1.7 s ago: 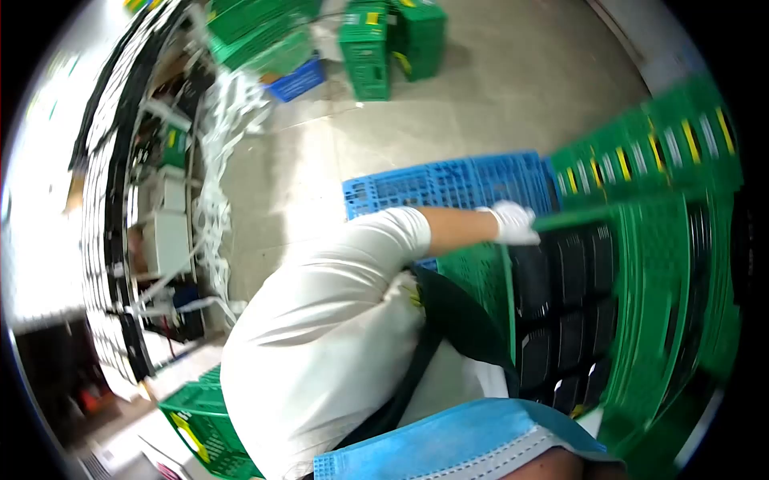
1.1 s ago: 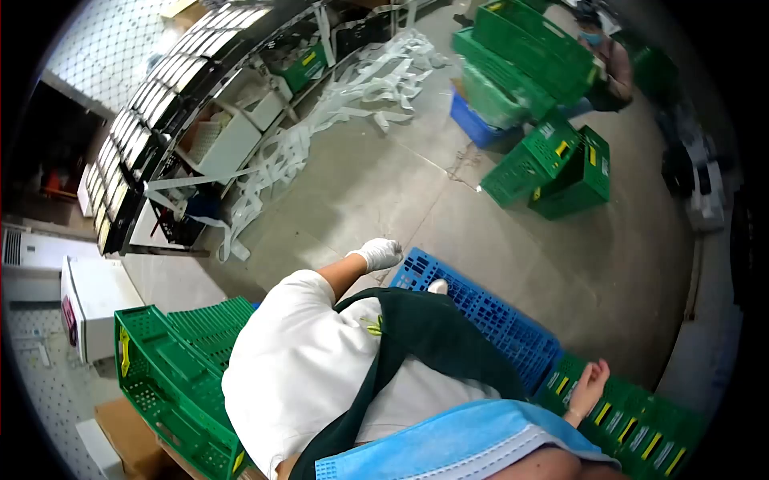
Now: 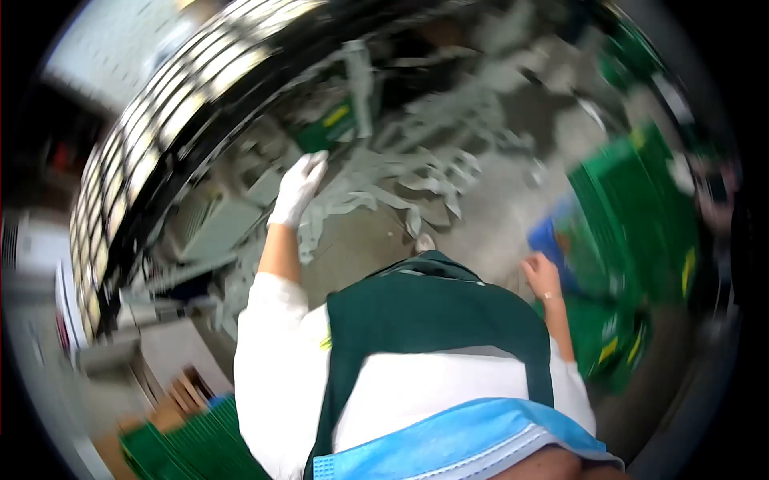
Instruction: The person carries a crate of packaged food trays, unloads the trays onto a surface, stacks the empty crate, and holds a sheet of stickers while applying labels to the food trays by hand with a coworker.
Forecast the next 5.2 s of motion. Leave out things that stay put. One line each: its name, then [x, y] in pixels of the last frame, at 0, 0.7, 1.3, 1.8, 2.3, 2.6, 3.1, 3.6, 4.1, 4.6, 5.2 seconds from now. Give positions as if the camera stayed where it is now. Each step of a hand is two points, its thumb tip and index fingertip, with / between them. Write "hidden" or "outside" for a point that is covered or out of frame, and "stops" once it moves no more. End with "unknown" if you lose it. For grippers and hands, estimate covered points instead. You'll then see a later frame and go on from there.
black tray of bean sprouts: hidden [285, 20] [290, 15] [555, 80] [671, 199] [665, 205] stops
black tray of bean sprouts: hidden [270, 1] outside [582, 40] [660, 176] stops
black tray of bean sprouts: hidden [258, 3] outside outside [637, 111] [683, 146] [677, 211] [664, 219] hidden hidden hidden
black tray of bean sprouts: hidden outside outside outside [630, 96] [682, 149] [668, 190] [650, 196] hidden hidden hidden
black tray of bean sprouts: hidden hidden hidden hidden hidden hidden hidden hidden hidden outside [340, 1]
left hand: [321, 169]/[321, 160] [233, 8]/[228, 20] outside outside [634, 80]/[634, 80] [683, 131]/[683, 128] [660, 174]/[661, 159] [642, 187]/[643, 185] [590, 31]/[594, 28] outside/[258, 3] outside
right hand: [519, 263]/[525, 260] outside outside [605, 53]/[607, 64] [674, 193]/[671, 198] [669, 219]/[669, 225] [663, 224]/[664, 233] [656, 224]/[658, 218] [668, 180]/[664, 175] outside outside

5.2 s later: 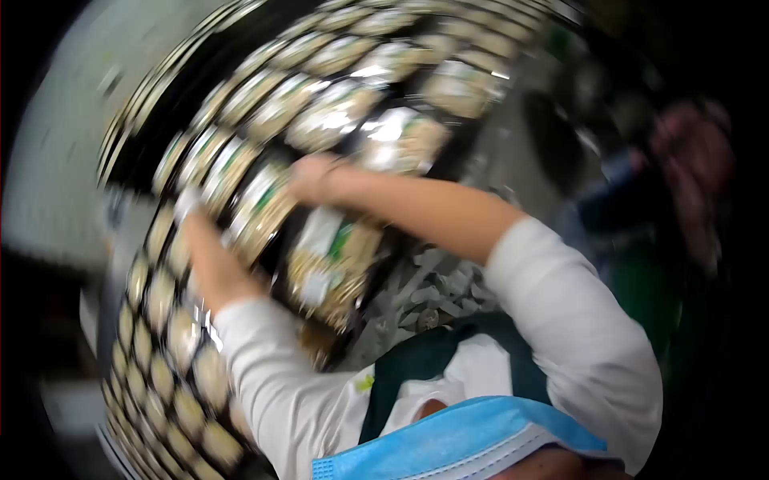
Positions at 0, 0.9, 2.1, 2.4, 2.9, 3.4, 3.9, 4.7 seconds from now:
black tray of bean sprouts: [330, 264] [692, 367] [684, 350] [684, 350] hidden hidden hidden hidden
black tray of bean sprouts: [264, 206] [716, 352] [674, 343] [674, 343] hidden hidden hidden hidden
black tray of bean sprouts: [228, 172] [663, 285] [691, 278] [691, 259] hidden hidden hidden hidden
black tray of bean sprouts: [202, 158] [672, 244] [711, 276] hidden hidden hidden hidden hidden
black tray of bean sprouts: hidden hidden hidden hidden hidden [405, 154] [390, 160] [665, 315]
black tray of bean sprouts: hidden hidden hidden hidden hidden [350, 122] [319, 112] [699, 277]
black tray of bean sprouts: hidden hidden hidden hidden hidden [290, 108] [282, 103] [492, 161]
black tray of bean sprouts: hidden hidden hidden hidden hidden [263, 99] [249, 89] [503, 52]
left hand: [197, 174]/[197, 182] [681, 245]/[677, 245] [723, 268]/[720, 263] [718, 262]/[721, 253] [657, 254]/[658, 240] [245, 169]/[241, 175] [237, 112]/[231, 122] [485, 43]/[433, 43]
right hand: [291, 198]/[304, 194] [712, 370]/[709, 373] [692, 357]/[693, 355] [674, 385]/[676, 384] [694, 317]/[695, 312] [480, 141]/[476, 136] [366, 89]/[383, 90] [685, 300]/[682, 308]

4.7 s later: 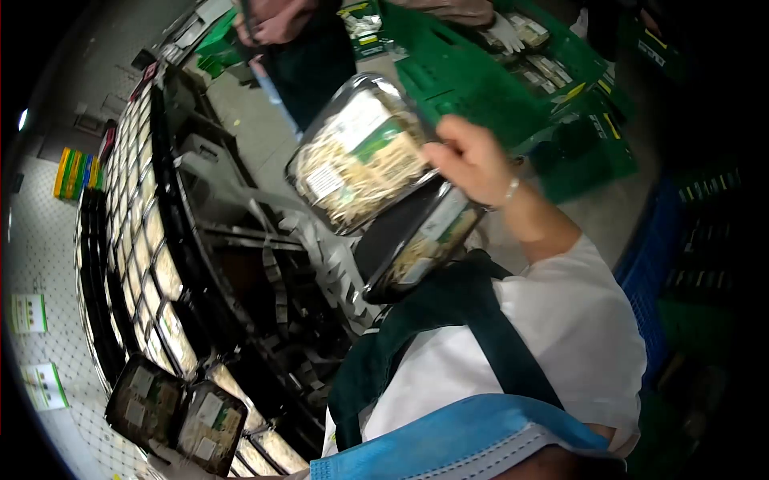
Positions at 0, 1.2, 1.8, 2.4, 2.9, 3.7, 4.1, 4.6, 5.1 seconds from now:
black tray of bean sprouts: [421, 240] [561, 45] stops
black tray of bean sprouts: [358, 154] [533, 58] [544, 54] stops
black tray of bean sprouts: [210, 428] [422, 137] [498, 70] [454, 91] [502, 50] hidden hidden hidden hidden
black tray of bean sprouts: [144, 402] [414, 82] [501, 20] [524, 72] hidden hidden hidden hidden hidden
black tray of bean sprouts: hidden hidden hidden hidden hidden hidden outside [202, 479] [191, 439]
black tray of bean sprouts: hidden hidden hidden hidden hidden hidden [153, 399] [160, 354] [164, 381]
black tray of bean sprouts: hidden hidden hidden hidden hidden hidden [149, 416] [150, 379] [135, 404]
left hand: [149, 441]/[154, 444] [382, 95]/[378, 101] [486, 45]/[462, 28] [415, 56]/[408, 51] [450, 5]/outside outside outside outside [189, 461]/[197, 464]
right hand: [427, 151]/[446, 153] [531, 73]/[534, 73] [526, 43]/[495, 10] [528, 66]/[531, 62] [537, 32]/[512, 12] [325, 150]/[314, 140] [212, 356]/[206, 354] [138, 355]/[134, 341] [118, 358]/[123, 353]

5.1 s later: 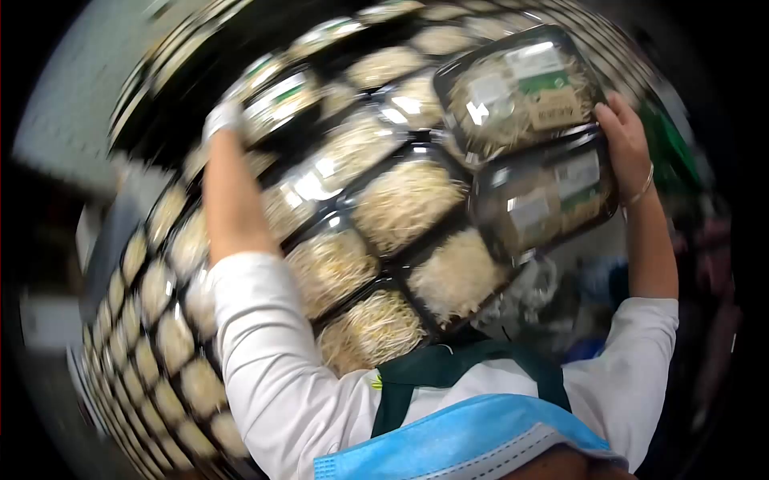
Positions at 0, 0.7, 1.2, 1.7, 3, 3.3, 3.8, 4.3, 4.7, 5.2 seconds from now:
black tray of bean sprouts: [282, 106] [344, 188] [604, 445] [622, 448] [628, 427] [620, 422] [619, 417] [611, 416] [612, 421] [603, 442]
black tray of bean sprouts: [255, 78] [418, 78] [639, 409] [640, 407] [628, 450] [628, 450] [628, 450] [628, 450] [635, 469] [636, 449]
black tray of bean sprouts: [547, 198] [606, 476] [641, 471] [628, 466] [628, 466] [628, 466] [628, 466] [628, 466] hidden hidden
black tray of bean sprouts: [519, 96] [652, 466] [654, 462] [632, 465] [632, 462] hidden hidden hidden hidden hidden
black tray of bean sprouts: hidden hidden [657, 436] [657, 436] [657, 436] [665, 425] [663, 441] [661, 418] hidden hidden
left hand: [238, 103]/[231, 114] [360, 52]/[290, 41] [640, 425]/[641, 420] [645, 428]/[645, 431] [645, 409]/[647, 407] [639, 403]/[640, 400] [637, 398]/[639, 395] [629, 395]/[630, 393] [633, 401]/[633, 399] [623, 425]/[624, 424]
right hand: [594, 104]/[595, 116] outside [633, 478]/[635, 477] [627, 458]/[641, 456] [653, 429]/[659, 429] [663, 425]/[663, 419] [665, 446]/[665, 436] [639, 443]/[652, 440] [639, 479]/[639, 473] [640, 447]/[646, 447]

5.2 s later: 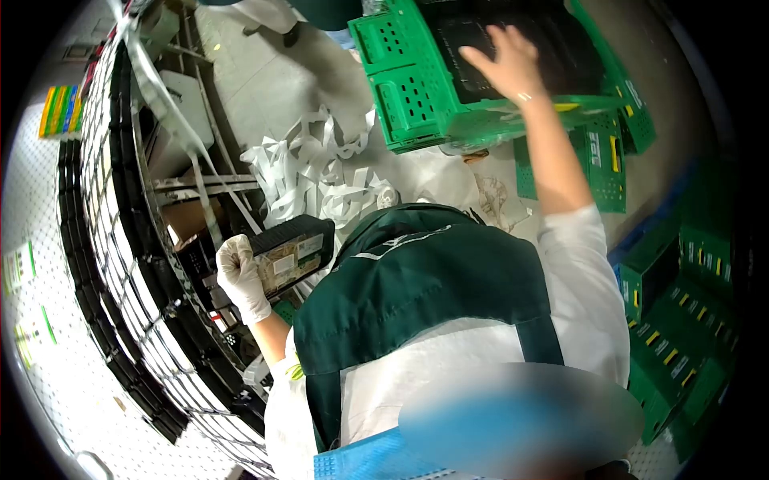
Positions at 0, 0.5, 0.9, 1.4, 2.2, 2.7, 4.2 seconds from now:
green plastic crate with yellow handles: [574, 162] [574, 162] [574, 162] [574, 162] [585, 184] [640, 308] [444, 33]
black tray of bean sprouts: [288, 256] [200, 304] [223, 322] [272, 296] [371, 243] [328, 237] outside
left hand: [242, 242]/[242, 240] [158, 325]/[161, 325] [184, 338]/[191, 341] [289, 268]/[280, 267] [348, 241]/[339, 246] [307, 235]/[300, 238] [440, 91]/[414, 100]
right hand: [466, 54]/[493, 26] [408, 196]/[406, 184] [357, 241]/[359, 227] [557, 180]/[556, 180] [607, 199]/[608, 201] [666, 353]/[666, 353] outside

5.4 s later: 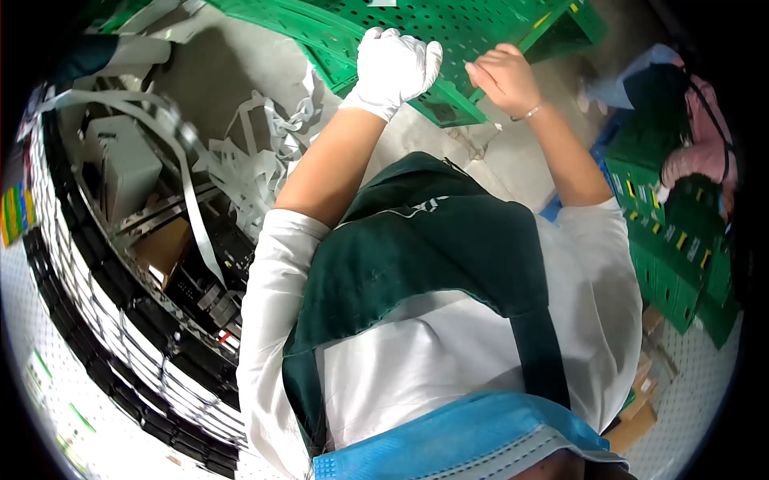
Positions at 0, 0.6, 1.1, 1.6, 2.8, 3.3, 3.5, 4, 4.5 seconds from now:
green plastic crate with yellow handles: [445, 30] outside stops
black tray of bean sprouts: hidden hidden [153, 410] [153, 410] [132, 376] [98, 214] [110, 130] [164, 13] hidden
black tray of bean sprouts: hidden hidden hidden [125, 386] [90, 235] outside outside stops
left hand: [435, 44]/[412, 57] [250, 186]/[186, 165] [175, 433]/[182, 435] [174, 426]/[176, 423] [143, 409]/[140, 409] [76, 262]/[72, 257] [79, 180]/[75, 179] [105, 63]/[117, 49] [149, 173]/[157, 170]
right hand: [469, 71]/[480, 76] [492, 137]/[487, 88] [138, 306]/[126, 306] [107, 366]/[103, 360] [69, 231]/[68, 231] outside outside outside outside

